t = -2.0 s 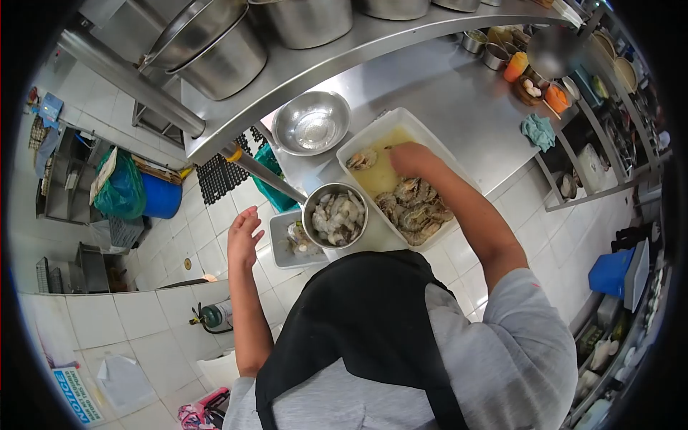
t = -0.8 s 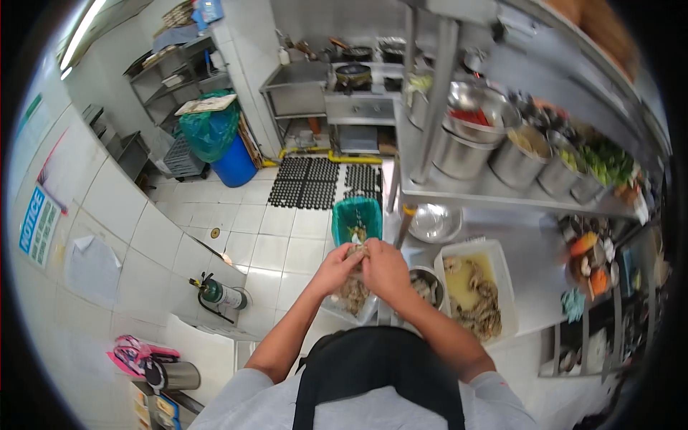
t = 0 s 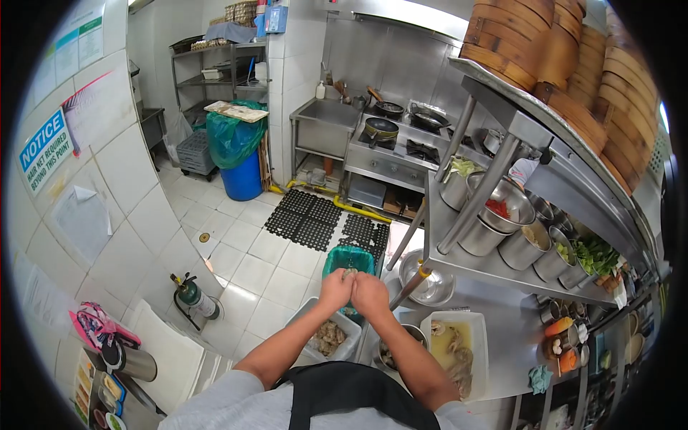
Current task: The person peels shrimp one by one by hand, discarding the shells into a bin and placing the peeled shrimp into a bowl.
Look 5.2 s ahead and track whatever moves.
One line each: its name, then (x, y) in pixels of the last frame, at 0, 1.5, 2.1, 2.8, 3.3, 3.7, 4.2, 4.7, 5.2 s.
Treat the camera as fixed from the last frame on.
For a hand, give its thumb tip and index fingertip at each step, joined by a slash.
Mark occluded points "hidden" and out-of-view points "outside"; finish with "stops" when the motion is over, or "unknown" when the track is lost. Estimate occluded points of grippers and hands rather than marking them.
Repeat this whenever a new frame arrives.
raw grey shrimp: (350, 275) (340, 281) (345, 279) (351, 275) (351, 281) (362, 285) (362, 298) (414, 319) hidden
left hand: (352, 274)/(348, 278) (340, 280)/(340, 288) (338, 274)/(339, 280) (348, 278)/(351, 280) (347, 289)/(347, 298) (351, 291)/(353, 300) (352, 299)/(351, 309) (357, 304)/(350, 310) (345, 310)/(344, 293)
right hand: (355, 280)/(359, 284) (345, 284)/(345, 286) (350, 270)/(347, 273) (354, 277)/(354, 274) (361, 280)/(359, 274) (371, 288)/(371, 278) (372, 304)/(371, 294) (415, 326)/(419, 319) (461, 331)/(461, 328)

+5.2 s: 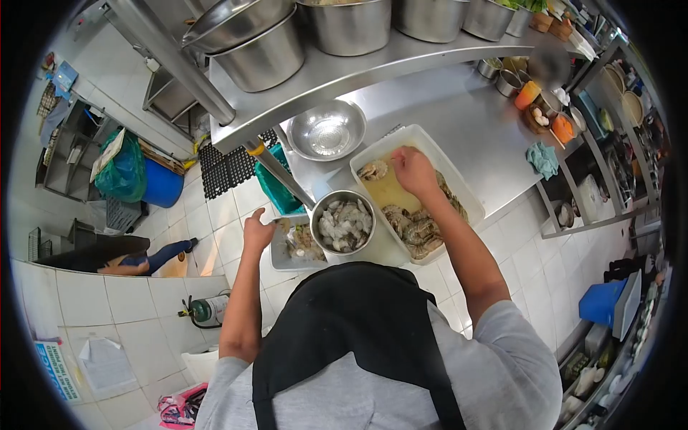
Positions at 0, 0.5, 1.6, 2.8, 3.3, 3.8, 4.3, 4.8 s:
raw grey shrimp: (373, 171) (375, 172) hidden (220, 202) (216, 200) (219, 203) stops
left hand: (272, 225)/(261, 210) (265, 227)/(262, 222) (412, 183)/(414, 188) (222, 198)/(229, 201) (217, 199)/(220, 201) (215, 208)/(223, 205) (212, 201)/(220, 199) (215, 202)/(218, 207)
right hand: (396, 162)/(395, 157) (385, 174)/(389, 164) (416, 191)/(406, 170) (228, 203)/(235, 199) (223, 201)/(232, 201) (251, 221)/(251, 208) (216, 194)/(211, 186) (218, 197)/(214, 191)

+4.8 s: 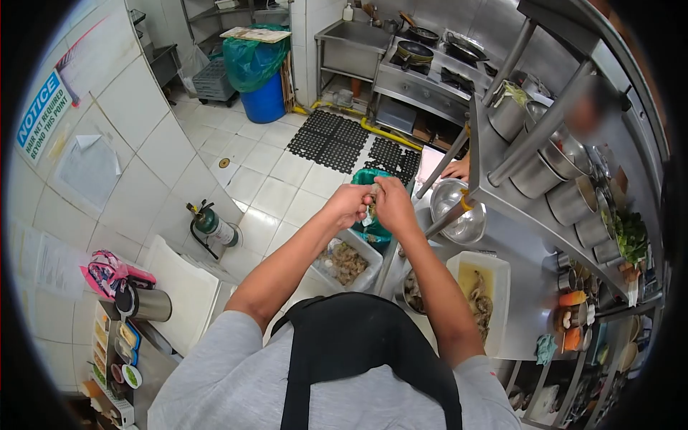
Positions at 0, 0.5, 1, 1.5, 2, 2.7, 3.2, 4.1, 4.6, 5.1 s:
raw grey shrimp: (372, 192) (379, 191) (379, 190) (389, 192) (391, 188) (391, 194) (394, 203) (381, 179) (362, 190) (380, 187)
left hand: (370, 187)/(370, 194) (377, 192)/(374, 200) (373, 187)/(371, 193) (380, 185)/(381, 188) (382, 186)/(381, 187) (386, 190)/(385, 189) (381, 197)/(384, 192) (373, 175)/(371, 171) (365, 176)/(365, 176) (374, 192)/(379, 197)
right hand: (380, 189)/(377, 180) (387, 191)/(380, 182) (386, 188)/(381, 184) (397, 182)/(389, 184) (384, 188)/(388, 185) (391, 181)/(389, 186) (392, 192)/(385, 198) (389, 188)/(389, 190) (375, 216)/(381, 205) (378, 185)/(382, 186)

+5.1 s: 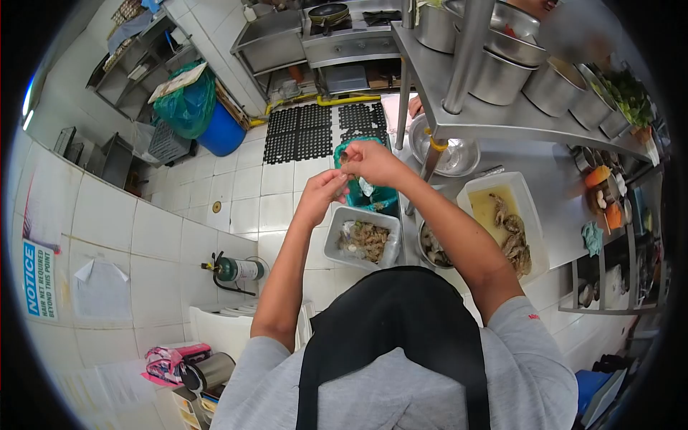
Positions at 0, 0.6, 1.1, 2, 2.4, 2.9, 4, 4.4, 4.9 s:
raw grey shrimp: hidden hidden hidden hidden (516, 242) (413, 232) (343, 169) (325, 171) (349, 180)
left hand: (343, 175)/(351, 176) (340, 177)/(343, 174) (420, 215)/(421, 210) (465, 220)/(464, 202) (471, 240)/(471, 231) (409, 221)/(405, 225) (341, 171)/(342, 176) (327, 169)/(324, 172) (347, 179)/(353, 189)
right hand: (343, 167)/(347, 166) (362, 177)/(369, 178) (468, 216)/(464, 212) (495, 247)/(491, 240) (521, 251)/(522, 248) (419, 234)/(422, 233) (350, 173)/(356, 173) (344, 190)/(353, 187) (352, 183)/(347, 174)

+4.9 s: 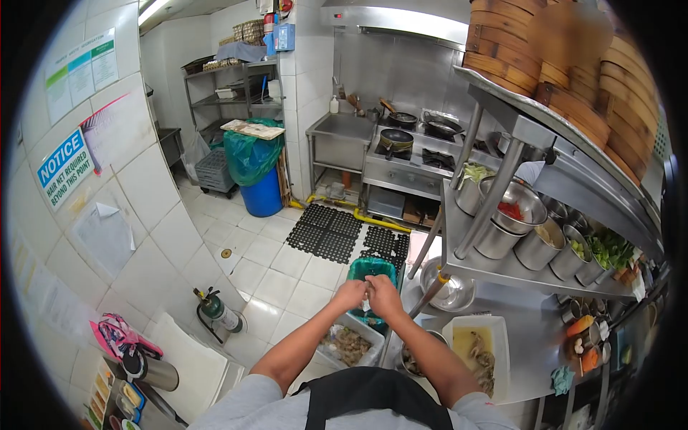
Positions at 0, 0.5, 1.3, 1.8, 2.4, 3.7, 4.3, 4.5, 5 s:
raw grey shrimp: (367, 285) (363, 290) (373, 276) (375, 275) (382, 270) (379, 283) (377, 287) (377, 287) (369, 289)
left hand: (365, 284)/(366, 294) (364, 286)/(363, 295) (370, 278)/(370, 288) (367, 271)/(368, 276) (372, 265)/(375, 266) (371, 280)/(375, 281) (368, 294)/(369, 299) (367, 292)/(366, 297) (350, 289)/(352, 300)
right hand: (369, 288)/(368, 279) (368, 293)/(362, 288) (376, 277)/(373, 272) (375, 275)/(372, 268) (388, 266)/(381, 264) (382, 286)/(384, 278) (383, 286)/(383, 281) (383, 287)/(382, 282) (375, 291)/(379, 287)

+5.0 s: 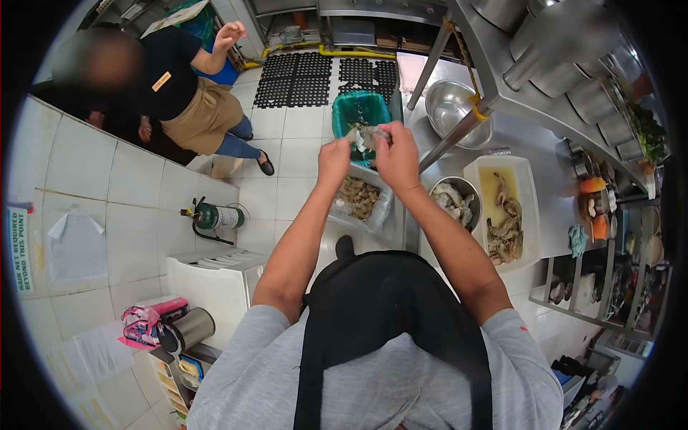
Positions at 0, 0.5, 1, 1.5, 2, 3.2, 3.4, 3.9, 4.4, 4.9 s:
raw grey shrimp: (369, 135) (383, 149) (409, 169) (469, 193) hidden hidden hidden hidden hidden hidden
dark striped raw shrimp: hidden hidden hidden hidden hidden hidden hidden (517, 210) (383, 148) (352, 138)
left hand: (344, 141)/(349, 154) (369, 150)/(379, 147) (410, 170)/(408, 161) (387, 154)/(386, 147) (380, 156)/(351, 138) (390, 144)/(364, 132) (390, 145)/(364, 133) (431, 163)/(431, 160) (386, 147)/(387, 149) (349, 125)/(358, 122)
right hand: (379, 138)/(383, 132) (391, 146)/(389, 141) (418, 167)/(411, 161) (467, 193)/(464, 182) (523, 189)/(521, 176) (509, 229)/(505, 224) (500, 237)/(497, 231) (523, 216)/(524, 203) (395, 157)/(401, 151) (386, 168)/(394, 159)

